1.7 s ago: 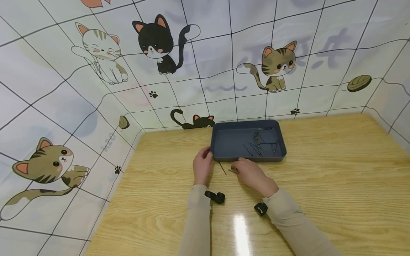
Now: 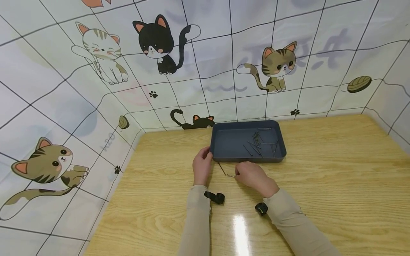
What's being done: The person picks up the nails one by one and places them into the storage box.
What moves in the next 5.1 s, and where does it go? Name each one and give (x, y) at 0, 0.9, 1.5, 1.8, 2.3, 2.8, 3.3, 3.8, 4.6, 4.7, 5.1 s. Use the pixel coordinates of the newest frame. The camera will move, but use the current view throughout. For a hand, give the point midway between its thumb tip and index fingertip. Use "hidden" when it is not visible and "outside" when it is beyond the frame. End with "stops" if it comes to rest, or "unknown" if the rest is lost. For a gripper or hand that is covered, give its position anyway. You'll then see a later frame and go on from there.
thin dark nail: (231, 176) (235, 172) (235, 171) (234, 170) (235, 165) (231, 149) (232, 133) (234, 130) (241, 136) stops
right hand: (242, 178) (238, 175) (238, 175) (237, 173) (238, 166) (233, 149) (234, 134) (235, 130) (244, 136) (244, 136) (243, 140)

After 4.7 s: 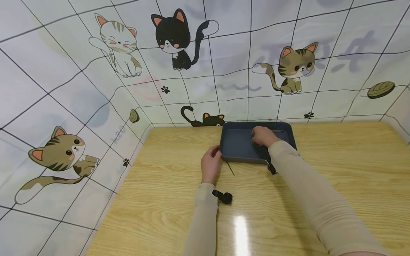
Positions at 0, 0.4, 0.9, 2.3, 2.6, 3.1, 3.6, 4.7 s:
right hand: (255, 137) (254, 140) (255, 139) (253, 139) (255, 140) (259, 146) (259, 150) (247, 165)

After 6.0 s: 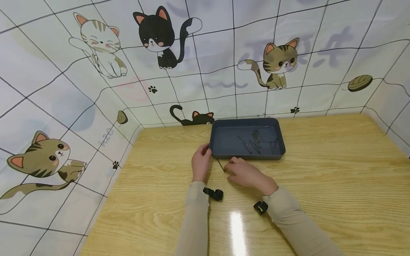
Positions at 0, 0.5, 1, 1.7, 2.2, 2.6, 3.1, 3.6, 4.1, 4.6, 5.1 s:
thin dark nail: (221, 165) (221, 164) (223, 163) (221, 163) (227, 165) (233, 167) (234, 167) (234, 168) (232, 170) (231, 172) (232, 173)
right hand: (228, 175) (226, 173) (227, 172) (227, 174) (232, 176) (240, 178) (238, 169) (233, 171) (234, 173) stops

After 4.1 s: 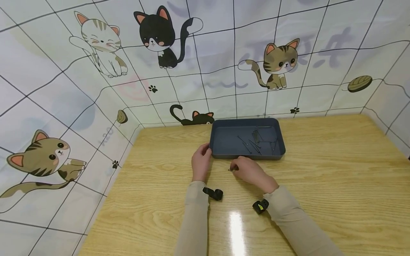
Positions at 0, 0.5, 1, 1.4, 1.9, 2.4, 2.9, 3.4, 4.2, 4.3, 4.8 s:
thin dark nail: (232, 170) (231, 172) (232, 173) (233, 170) (232, 166) (233, 165) (233, 165) (233, 165) (232, 162) (232, 159) (234, 142)
right hand: (234, 172) (234, 174) (236, 175) (235, 173) (235, 169) (236, 167) (235, 167) (235, 168) (233, 163) (233, 160) (234, 144)

